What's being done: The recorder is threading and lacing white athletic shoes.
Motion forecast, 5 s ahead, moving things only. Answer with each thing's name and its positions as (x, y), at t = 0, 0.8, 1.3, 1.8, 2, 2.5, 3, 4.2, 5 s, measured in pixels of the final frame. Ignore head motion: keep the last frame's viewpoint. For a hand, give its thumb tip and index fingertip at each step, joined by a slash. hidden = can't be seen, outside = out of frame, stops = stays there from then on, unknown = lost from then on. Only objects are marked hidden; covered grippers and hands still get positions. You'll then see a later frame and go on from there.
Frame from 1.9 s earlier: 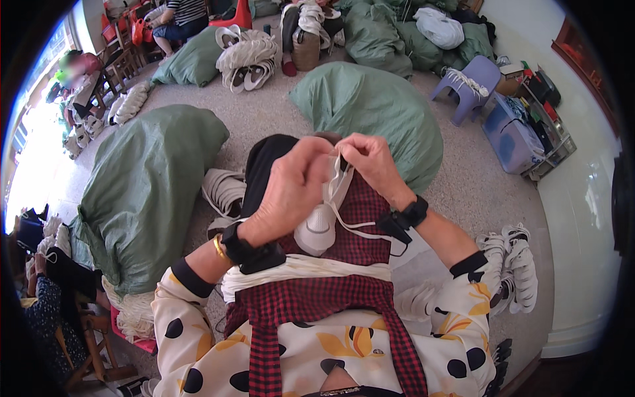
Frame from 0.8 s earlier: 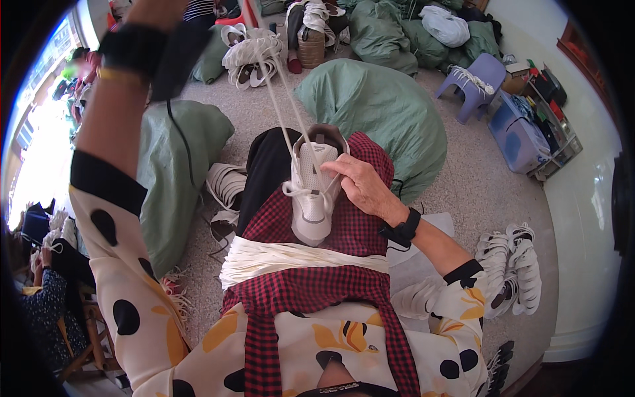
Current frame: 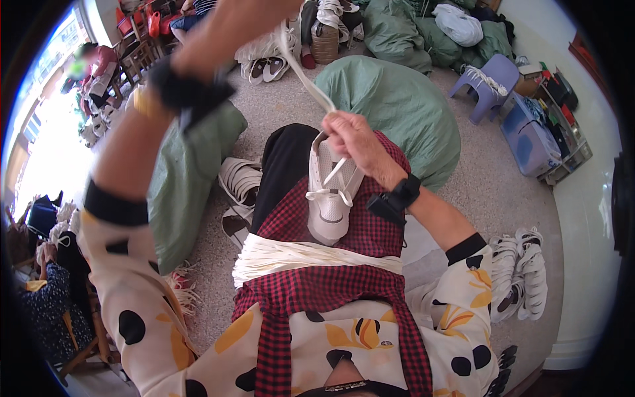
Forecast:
white shoelace: (332, 149) (333, 175) (323, 163) (327, 172) (327, 178) (343, 150) (336, 157) (395, 143) (341, 183)
left hand: outside (302, 186)/(304, 181) (336, 211)/(339, 200) (338, 218)/(344, 206) (322, 245)/(331, 228) (325, 233)/(336, 224) (326, 193)/(321, 191) (341, 233)/(349, 239) (313, 177)/(303, 175)
right hand: (329, 117)/(329, 136) (325, 125)/(329, 142) (316, 144)/(315, 144) (314, 140)/(314, 144) (317, 136)/(320, 147) (310, 69)/(313, 76) (370, 118)/(365, 155) (520, 42)/(493, 77) (366, 194)/(364, 182)

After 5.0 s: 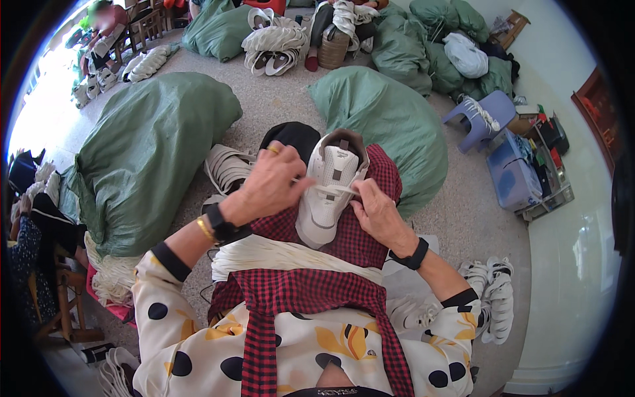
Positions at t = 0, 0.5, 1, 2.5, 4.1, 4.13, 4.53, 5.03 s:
white shoelace: (331, 189) (336, 190) (327, 191) (336, 200) (328, 196) (328, 196) (323, 195) (324, 199)
left hand: (305, 178)/(296, 175) (318, 187)/(309, 186) (294, 177)/(283, 179) (139, 137)/(142, 121) (310, 186)/(309, 183) (311, 186)/(311, 184) (303, 183)/(311, 177) (306, 176)/(300, 170)
right hand: (354, 203)/(354, 191) (369, 189)/(371, 195) (360, 187)/(363, 192) (451, 207)/(452, 200) (346, 195)/(344, 181) (346, 195)/(344, 180) (345, 187)/(345, 185) (339, 175)/(339, 177)

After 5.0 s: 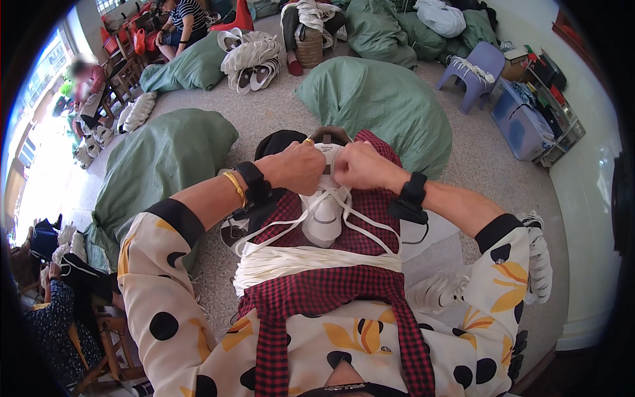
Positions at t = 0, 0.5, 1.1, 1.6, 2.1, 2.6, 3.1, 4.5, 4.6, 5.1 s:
white shoelace: (329, 197) (333, 194) (334, 196) (329, 187) (326, 184) stops
left hand: (306, 178)/(300, 174) (337, 145)/(339, 155) (336, 157)/(337, 160) (301, 147)/(309, 149) (239, 154)/(232, 140) (302, 194)/(295, 200) (309, 206)/(290, 201) (291, 174)/(287, 177) (272, 165)/(269, 169) (298, 178)/(294, 166)
right hand: (337, 170)/(339, 171) (347, 138)/(340, 151) (338, 149)/(336, 148) (375, 137)/(375, 136) (416, 160)/(410, 145) (345, 198)/(347, 191) (360, 172)/(362, 175) (357, 180)/(347, 172) (356, 181)/(348, 172) (346, 176)/(345, 169)

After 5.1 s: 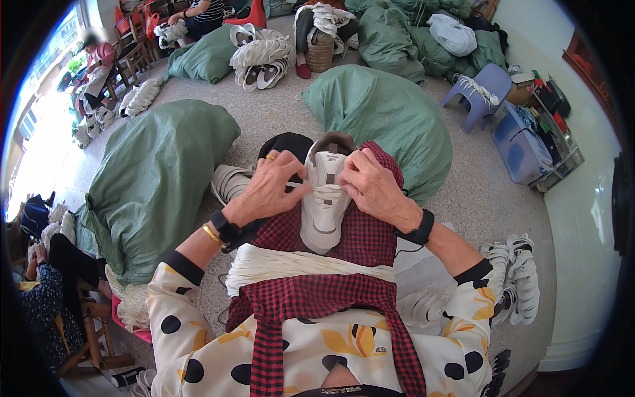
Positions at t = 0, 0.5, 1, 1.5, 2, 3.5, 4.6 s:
left hand: (300, 183)/(296, 170) (312, 187)/(303, 190) (312, 174)/(304, 174) (282, 175)/(287, 162) (285, 181)/(287, 177) (275, 170)/(282, 158) (310, 182)/(310, 175)
right hand: (348, 185)/(347, 178) (347, 178)/(346, 175) (348, 195)/(345, 175) (372, 181)/(372, 171) (360, 189)/(358, 184) (372, 180)/(372, 179) (350, 183)/(344, 175)

